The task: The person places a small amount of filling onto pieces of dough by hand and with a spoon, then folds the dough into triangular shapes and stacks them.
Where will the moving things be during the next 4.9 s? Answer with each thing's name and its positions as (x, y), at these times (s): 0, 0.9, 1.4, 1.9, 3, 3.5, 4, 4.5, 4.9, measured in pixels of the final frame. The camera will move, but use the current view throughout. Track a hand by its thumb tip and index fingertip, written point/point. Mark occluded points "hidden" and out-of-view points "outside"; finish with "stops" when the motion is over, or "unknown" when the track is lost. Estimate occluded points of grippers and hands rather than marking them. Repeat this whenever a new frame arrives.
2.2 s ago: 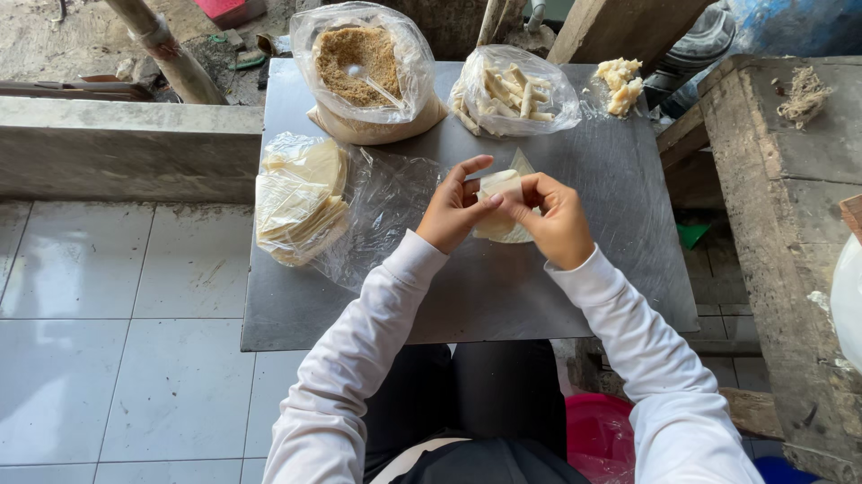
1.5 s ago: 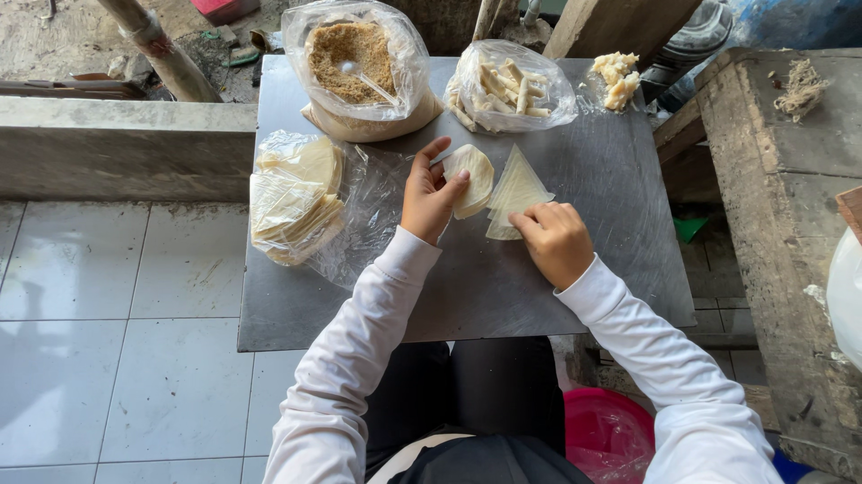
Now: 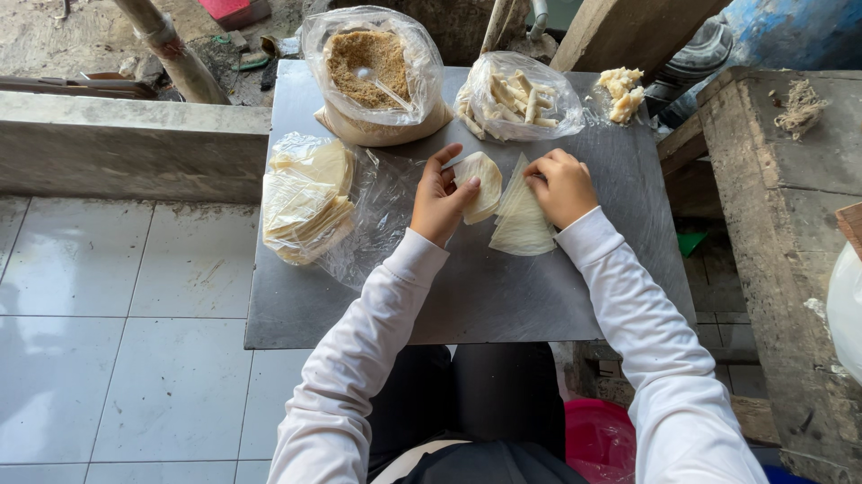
stack of triangular dough wrappers: (480, 186) (502, 197) (503, 198) (503, 212) (481, 189) (483, 191) (497, 203) (543, 166) (490, 200)
thin triangular dough wrapper: hidden hidden (513, 199) (525, 205) (526, 223) (526, 222) (529, 245) stops
left hand: (476, 180)/(459, 146) (488, 174)/(490, 159) (482, 173)/(493, 162) (505, 203)/(497, 168) (479, 181)/(462, 144) (482, 183)/(465, 145) (487, 176)/(487, 151) (485, 182)/(460, 159) (435, 163)/(509, 171)
right hand: (529, 179)/(529, 175) (514, 211)/(507, 204) (513, 214)/(511, 209) (518, 223)/(517, 198) (524, 242)/(517, 235) (522, 243)/(517, 233) (511, 246)/(542, 205) (556, 157)/(554, 152) (483, 243)/(484, 212)

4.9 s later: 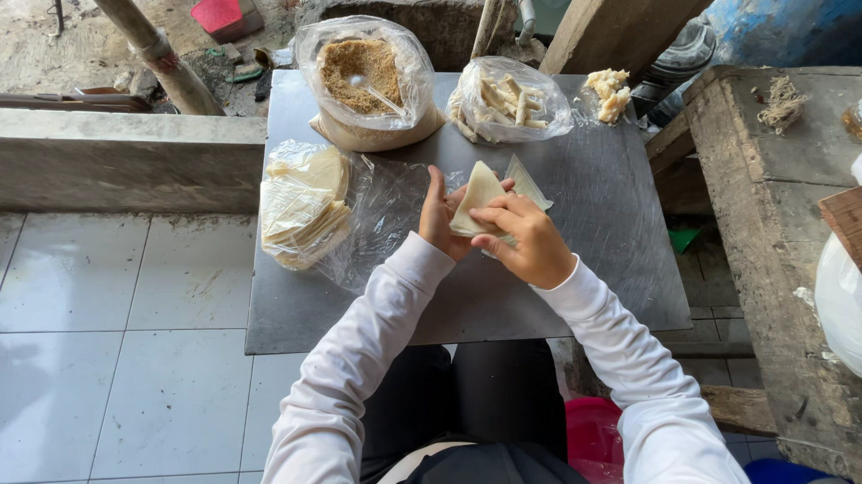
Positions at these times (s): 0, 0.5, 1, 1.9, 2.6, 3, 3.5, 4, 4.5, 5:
stack of triangular dough wrappers: (481, 202) (484, 205) (482, 210) (455, 190) (482, 205) (485, 206) (489, 212) (494, 212) (467, 191) (468, 193)
thin triangular dough wrapper: hidden (487, 210) (524, 176) (514, 234) (514, 255) (514, 255) (514, 255) (514, 255) hidden hidden
thin triangular dough wrapper: hidden hidden hidden hidden hidden (488, 211) (503, 207) (521, 187) (514, 239) (514, 240)
left hand: (426, 167)/(498, 173) (433, 168)/(506, 177) (440, 166)/(501, 182) (411, 159)/(452, 156) (425, 171)/(497, 171) (433, 171)/(505, 176) (451, 170)/(509, 179) (497, 199)/(502, 183) (458, 175)/(459, 158) (460, 176)/(461, 160)
right hand: (475, 243)/(475, 213) (496, 222)/(487, 215) (528, 178)/(526, 176) (519, 257)/(512, 242) (490, 237)/(490, 219) (490, 226)/(488, 220) (513, 200)/(509, 200) (530, 190)/(527, 181) (537, 244)/(528, 232) (523, 259)/(516, 246)

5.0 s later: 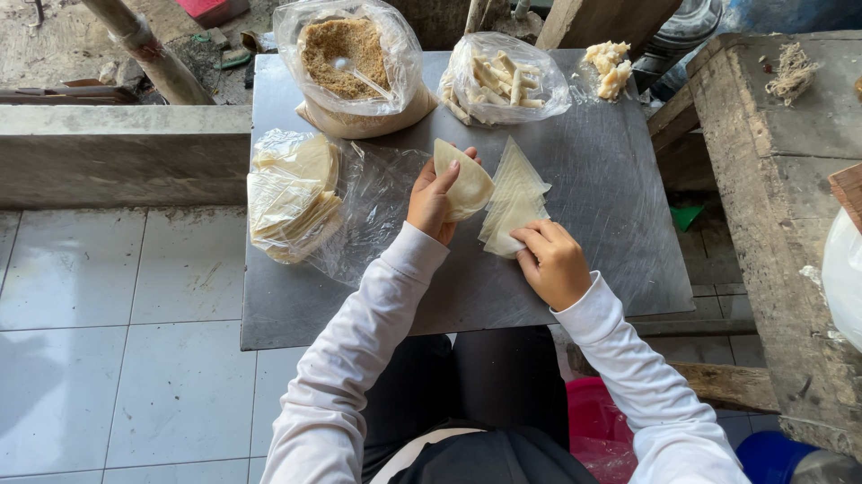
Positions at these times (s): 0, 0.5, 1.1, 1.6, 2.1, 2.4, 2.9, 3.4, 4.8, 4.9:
stack of triangular dough wrappers: (463, 180) (464, 185) (486, 192) (488, 198) (471, 184) (470, 187) (473, 186) (492, 199) stops
thin triangular dough wrapper: (510, 229) (512, 229) (510, 246) (510, 246) hidden hidden hidden hidden hidden hidden
thin triangular dough wrapper: hidden hidden hidden (523, 184) (521, 234) (515, 240) (516, 242) (505, 275) stops
left hand: (454, 163)/(455, 146) (441, 156)/(458, 148) (422, 154)/(498, 153) (442, 155)/(507, 164) (418, 145)/(472, 141) (420, 147)/(471, 145) (422, 148)/(474, 146) (436, 158)/(509, 163) (438, 156)/(518, 171) (439, 158)/(517, 173)
right hand: (521, 248)/(514, 234) (502, 265)/(509, 247) (498, 233)/(506, 215) (548, 171)/(542, 170) (542, 213)/(539, 205) (529, 253)/(519, 239) (518, 260)/(513, 243) (486, 242)/(489, 225) stops

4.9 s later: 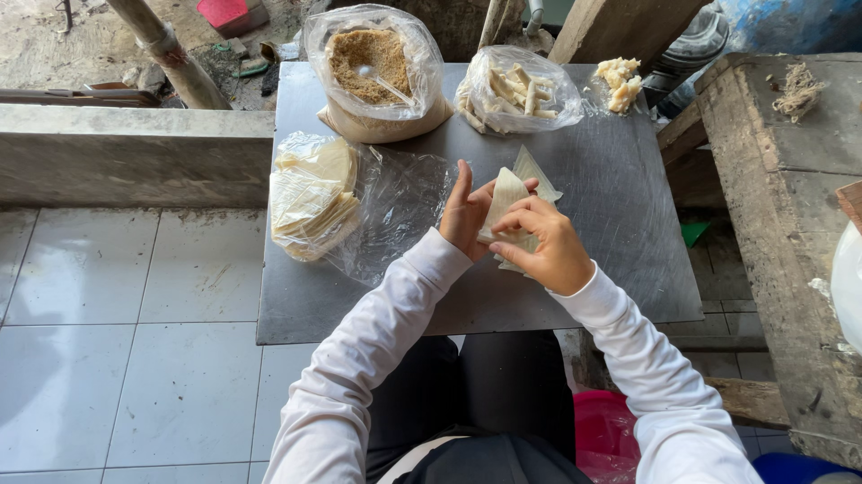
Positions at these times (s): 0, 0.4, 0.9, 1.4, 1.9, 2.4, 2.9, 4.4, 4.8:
stack of triangular dough wrappers: (505, 203) (502, 215) (514, 224) (491, 196) (486, 193) (488, 195) (490, 196) (513, 215) (501, 207)
thin triangular dough wrapper: hidden (531, 198) (542, 204) (597, 193) (536, 240) (531, 245) (531, 248) (528, 258) (528, 258)
thin triangular dough wrapper: hidden hidden hidden hidden hidden hidden hidden (517, 219) (580, 196)
left hand: (455, 161)/(530, 178) (488, 169)/(530, 184) (525, 215)/(530, 184) (491, 187)/(490, 160) (489, 183)/(487, 156) (492, 184)/(489, 159) (494, 186)/(490, 158) (464, 165)/(536, 186) (495, 174)/(515, 170)
right hand: (494, 246)/(498, 230) (548, 191)/(545, 191) (563, 190)/(552, 183) (600, 189)/(604, 169) (546, 247)/(543, 242) (540, 260)/(533, 261) (540, 265)/(534, 264) (510, 248)/(507, 236) (601, 183)/(601, 182)

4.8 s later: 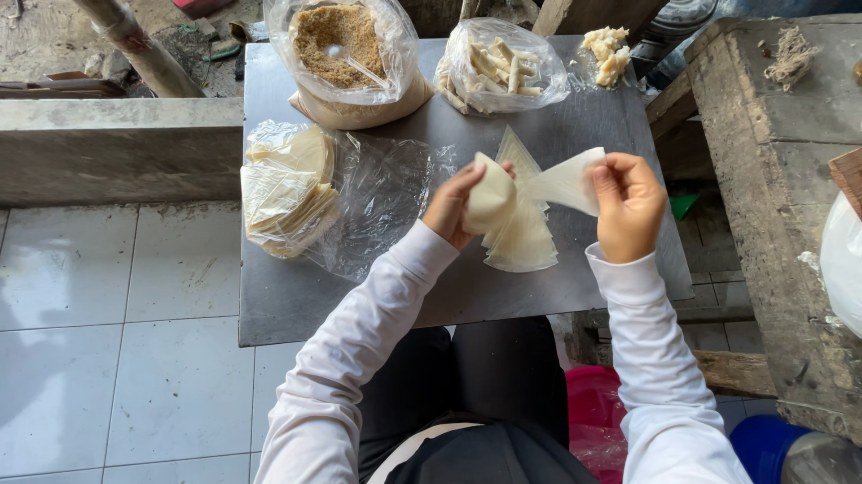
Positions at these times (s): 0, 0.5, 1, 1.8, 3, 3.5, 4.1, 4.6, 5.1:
stack of triangular dough wrappers: (489, 195) (463, 174) (468, 176) (499, 201) (507, 205) (506, 212) (503, 219) (476, 189) (476, 190)
thin triangular dough wrapper: (568, 183) (519, 243) (517, 246) (517, 266) (517, 266) (517, 266) (517, 266) (517, 266) hidden
thin triangular dough wrapper: hidden hidden hidden hidden (510, 210) (528, 201) (551, 195) (539, 238) (519, 254)
left hand: (481, 161)/(502, 156) (446, 147)/(470, 136) (454, 149)/(473, 137) (452, 152)/(519, 167) (477, 158)/(531, 176) (496, 176)/(533, 182) (517, 206)/(510, 169) (472, 168)/(465, 142) (474, 170)/(467, 145)
right hand: (591, 167)/(591, 166) (524, 263)/(517, 257) (513, 275)/(508, 268) (504, 250)/(516, 230) (504, 243)/(511, 229) (544, 194)/(542, 194) (568, 206)/(569, 194) (555, 231)/(549, 224) (530, 269)/(522, 256)

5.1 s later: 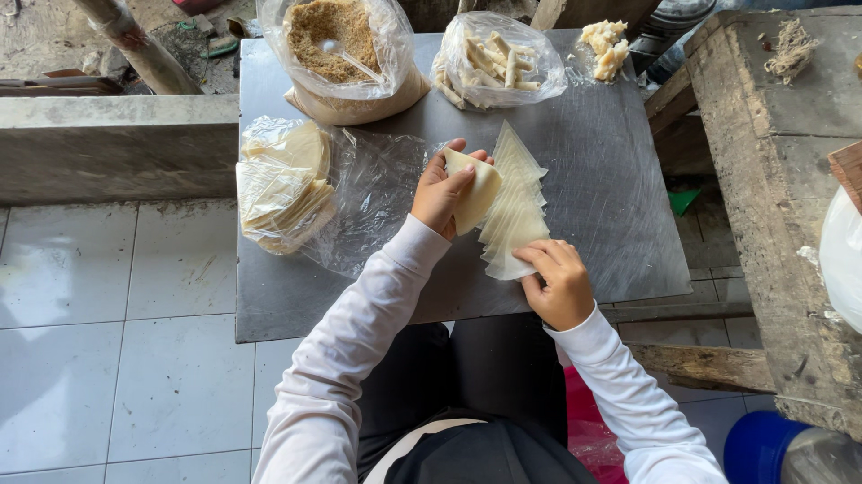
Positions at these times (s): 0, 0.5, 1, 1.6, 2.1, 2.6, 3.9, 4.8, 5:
stack of triangular dough wrappers: (473, 187) (476, 188) (516, 234) (490, 368) (469, 383) (464, 386) stops
thin triangular dough wrapper: (516, 250) (515, 249) (509, 280) (509, 280) hidden hidden hidden hidden hidden
thin triangular dough wrapper: hidden hidden (519, 237) (526, 330) (516, 280) stops
left hand: (471, 167)/(464, 141) (474, 167)/(468, 141) (478, 187)/(519, 195) (490, 362)/(491, 314) (468, 378)/(464, 327) (465, 381)/(460, 329) (462, 377)/(456, 326) stops
right hand: (527, 266)/(519, 252) (509, 270)/(517, 259) (507, 271)/(510, 259) (553, 312)/(538, 307) (535, 274)/(530, 267) (527, 288)/(519, 277) (523, 285)/(519, 274) (515, 282)/(521, 278) (514, 281)/(518, 277)

